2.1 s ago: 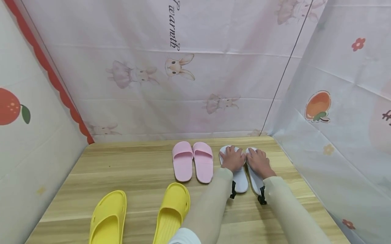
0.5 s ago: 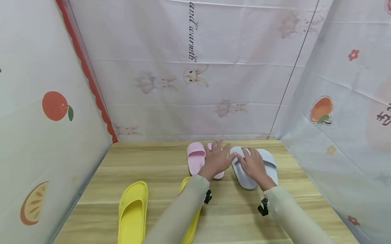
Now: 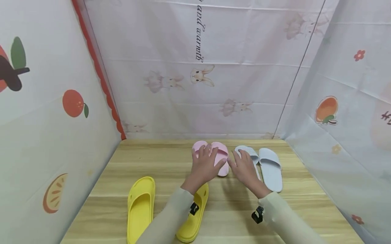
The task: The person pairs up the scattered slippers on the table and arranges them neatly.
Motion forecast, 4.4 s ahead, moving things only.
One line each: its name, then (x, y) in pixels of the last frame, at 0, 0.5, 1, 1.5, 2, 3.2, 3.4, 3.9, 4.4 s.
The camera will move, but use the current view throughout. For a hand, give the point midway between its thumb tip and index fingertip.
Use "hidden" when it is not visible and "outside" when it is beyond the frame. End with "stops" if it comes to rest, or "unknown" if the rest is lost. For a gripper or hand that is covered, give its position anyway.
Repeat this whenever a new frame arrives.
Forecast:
yellow slipper: (141, 211) (141, 211) (141, 211) (141, 211) (141, 210) (144, 207) (144, 205) (146, 200) (146, 196)
yellow slipper: (195, 209) (195, 209) (195, 209) (195, 209) (192, 206) (190, 204) (188, 203) (182, 198) (178, 195)
left hand: (219, 153) (196, 161) (170, 174) (156, 183) (154, 186) (150, 185) (151, 183) (151, 180) (152, 176)
right hand: (228, 154) (213, 162) (197, 169) (191, 174) (187, 179) (177, 186) (175, 186) (168, 182) (164, 179)

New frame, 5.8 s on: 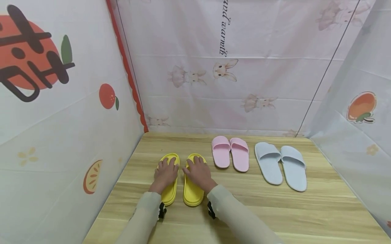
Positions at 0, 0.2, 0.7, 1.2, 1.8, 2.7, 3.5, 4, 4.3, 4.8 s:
yellow slipper: (168, 179) (168, 178) (169, 175) (169, 173) (170, 171) (171, 167) (172, 163) (173, 161) (173, 159) (173, 157)
yellow slipper: (194, 179) (194, 178) (194, 176) (194, 174) (193, 171) (194, 168) (192, 164) (192, 162) (192, 161) (192, 158)
left hand: (174, 161) (174, 160) (174, 158) (175, 156) (176, 154) (176, 151) (177, 147) (177, 145) stops
right hand: (183, 164) (183, 164) (183, 162) (183, 160) (183, 158) (182, 154) (183, 151) (183, 148) stops

